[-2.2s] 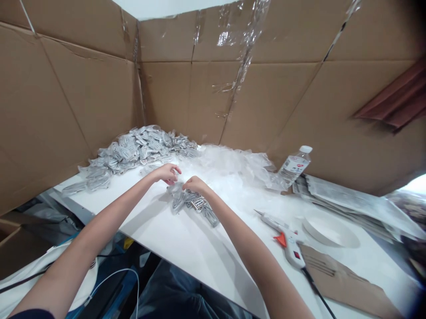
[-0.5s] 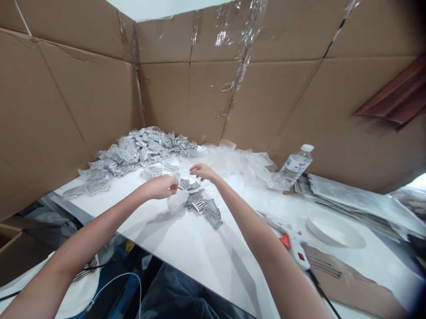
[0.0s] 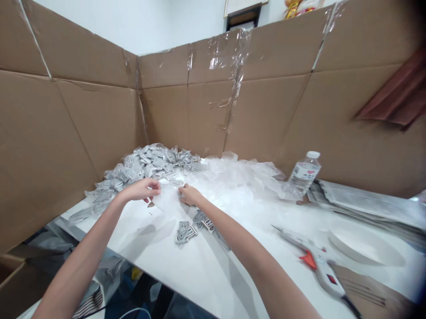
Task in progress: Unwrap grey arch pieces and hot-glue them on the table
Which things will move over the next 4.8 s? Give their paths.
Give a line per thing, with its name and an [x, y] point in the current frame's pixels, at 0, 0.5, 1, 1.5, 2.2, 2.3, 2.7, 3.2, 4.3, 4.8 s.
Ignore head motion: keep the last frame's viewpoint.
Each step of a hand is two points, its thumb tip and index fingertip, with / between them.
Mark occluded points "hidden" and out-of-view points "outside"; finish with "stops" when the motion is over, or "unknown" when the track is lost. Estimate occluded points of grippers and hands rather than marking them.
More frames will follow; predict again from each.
translucent plastic bag: [166, 197] [160, 193] [161, 196] [164, 194] [156, 183] [156, 182] [168, 186] [197, 182] hidden hidden
grey arch piece: hidden hidden hidden hidden hidden hidden hidden hidden [221, 237] [214, 260]
left hand: [163, 195]/[158, 195] [157, 190]/[151, 189] [158, 190]/[152, 189] [160, 191]/[154, 190] [153, 182]/[147, 181] [153, 181]/[147, 181] [163, 183]/[157, 183] [190, 179]/[189, 178] [184, 239]/[190, 225] [185, 240]/[196, 221]
right hand: [178, 198]/[179, 193] [173, 192]/[176, 190] [177, 195]/[179, 195] [183, 202]/[184, 198] [179, 202]/[178, 196] [179, 200]/[179, 194] [183, 193]/[184, 190] [204, 174]/[205, 175] [229, 245]/[223, 233] [223, 244]/[221, 234]

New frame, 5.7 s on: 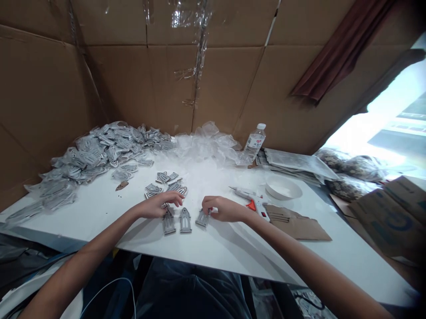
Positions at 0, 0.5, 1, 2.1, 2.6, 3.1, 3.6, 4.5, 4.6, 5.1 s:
grey arch piece: [203, 217] [197, 223] stops
grey arch piece: hidden [159, 206] [151, 212] [157, 222] stops
grey arch piece: hidden hidden [181, 190] [207, 212] [216, 223] stops
grey arch piece: hidden hidden hidden hidden hidden [180, 189] [190, 194] [205, 197] [205, 196] [212, 201]
left hand: [164, 211]/[180, 208] [157, 214]/[165, 201] [150, 207]/[154, 209] [158, 207]/[164, 198] [154, 194]/[160, 183] [154, 200]/[150, 190] [164, 200]/[159, 192] [169, 194]/[166, 187] [173, 195]/[169, 188] [179, 198]/[178, 190]
right hand: [215, 214]/[207, 218] [188, 201]/[181, 195] [178, 194]/[181, 187] [208, 214]/[205, 207] [217, 232]/[210, 214] [177, 201]/[177, 178] [188, 196]/[183, 183] [203, 198]/[204, 197] [204, 196]/[207, 195] [210, 199]/[215, 202]

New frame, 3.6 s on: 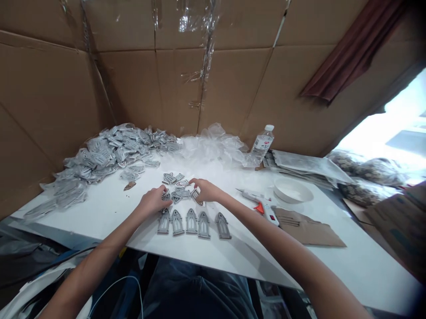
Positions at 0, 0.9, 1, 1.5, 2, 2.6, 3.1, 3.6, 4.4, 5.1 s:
grey arch piece: [196, 196] [211, 199] [211, 198] [218, 203] stops
grey arch piece: hidden [184, 195] [184, 195] [188, 196] [198, 201] [202, 199] [206, 204] stops
grey arch piece: hidden hidden hidden hidden hidden [183, 199] [192, 201] stops
grey arch piece: hidden hidden hidden hidden hidden hidden [183, 185] [181, 184] [181, 202] [181, 202]
grey arch piece: hidden hidden hidden [164, 194] [164, 194] [164, 194] [164, 194] [164, 194] [174, 196] [169, 199]
left hand: [170, 201]/[166, 193] [176, 196]/[172, 189] [180, 196]/[175, 189] [185, 199]/[184, 192] [184, 197]/[196, 189] [173, 202]/[193, 186] [171, 191]/[186, 178] [164, 188]/[162, 179] [174, 202]/[175, 184] [168, 204]/[171, 185]
right hand: [194, 198]/[189, 185] [209, 200]/[211, 199] [210, 198]/[213, 197] [216, 201]/[221, 204] [206, 197]/[208, 195] [196, 199]/[197, 190] [198, 196]/[202, 191] [182, 188]/[182, 183] [186, 183]/[189, 185] [188, 181]/[191, 183]

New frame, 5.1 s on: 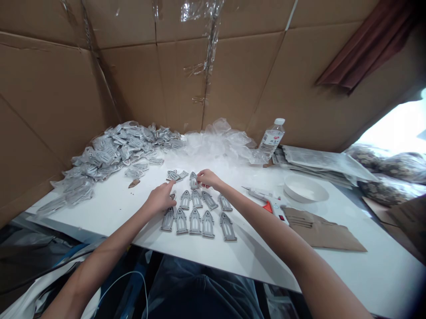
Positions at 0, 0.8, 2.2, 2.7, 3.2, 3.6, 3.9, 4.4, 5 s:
grey arch piece: [182, 175] [183, 175] [193, 182] stops
grey arch piece: [172, 175] [172, 175] [181, 179] stops
left hand: [172, 202]/[175, 183] [174, 192]/[174, 187] [183, 178]/[184, 165] [177, 176]/[176, 172] [169, 179]/[169, 172] [165, 179]/[167, 173] [165, 177]/[167, 172] [166, 178]/[167, 175] [167, 178]/[169, 175]
right hand: [192, 178]/[195, 180] [186, 177]/[187, 173] [191, 176]/[192, 170] [226, 180]/[221, 173] [312, 195]/[308, 190] [296, 187]/[300, 185] [288, 188]/[295, 188] [292, 182]/[296, 182] [300, 170]/[299, 172]

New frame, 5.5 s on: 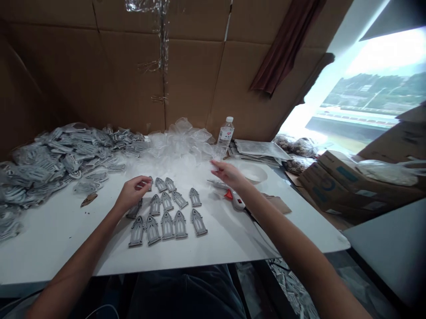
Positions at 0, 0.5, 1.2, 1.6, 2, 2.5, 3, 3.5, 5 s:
small translucent white sheets: [210, 166] [161, 190] [163, 195] [157, 190] [156, 188] [156, 188] [160, 193] [157, 187] [154, 185]
left hand: [152, 184]/[152, 182] [167, 194]/[163, 196] [165, 195]/[158, 200] [159, 190]/[153, 192] [158, 190]/[152, 192] [158, 190]/[152, 191] [162, 196]/[157, 198] [159, 190]/[154, 192] [156, 186]/[151, 188]
right hand: [211, 159]/[209, 160] [161, 187]/[158, 193] [177, 184]/[178, 187] [193, 186]/[196, 188] [192, 190]/[194, 191] [178, 188]/[180, 189] [165, 191]/[168, 192] [171, 182]/[173, 186] [166, 187]/[168, 188]

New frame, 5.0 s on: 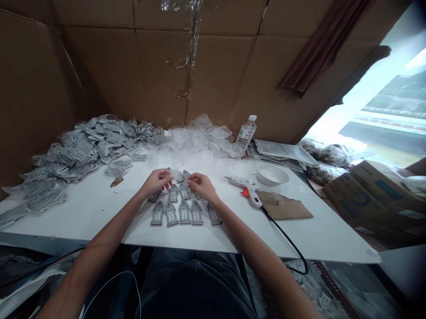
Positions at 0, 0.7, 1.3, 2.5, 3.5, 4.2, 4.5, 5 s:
small translucent white sheets: [175, 175] [175, 175] [175, 175] [174, 172] [169, 167] [170, 169] [170, 170] [165, 167]
left hand: [177, 177]/[171, 178] [177, 177]/[171, 179] [178, 178]/[171, 178] [171, 171]/[170, 175] [168, 164]/[168, 169] [169, 166]/[169, 172] [169, 166]/[169, 172] [164, 163]/[165, 167]
right hand: [185, 180]/[186, 181] [188, 185]/[183, 187] [188, 188]/[185, 189] [179, 167]/[181, 170] [169, 162]/[171, 165] [174, 166]/[176, 172] [175, 168]/[177, 172] [175, 179]/[175, 182]

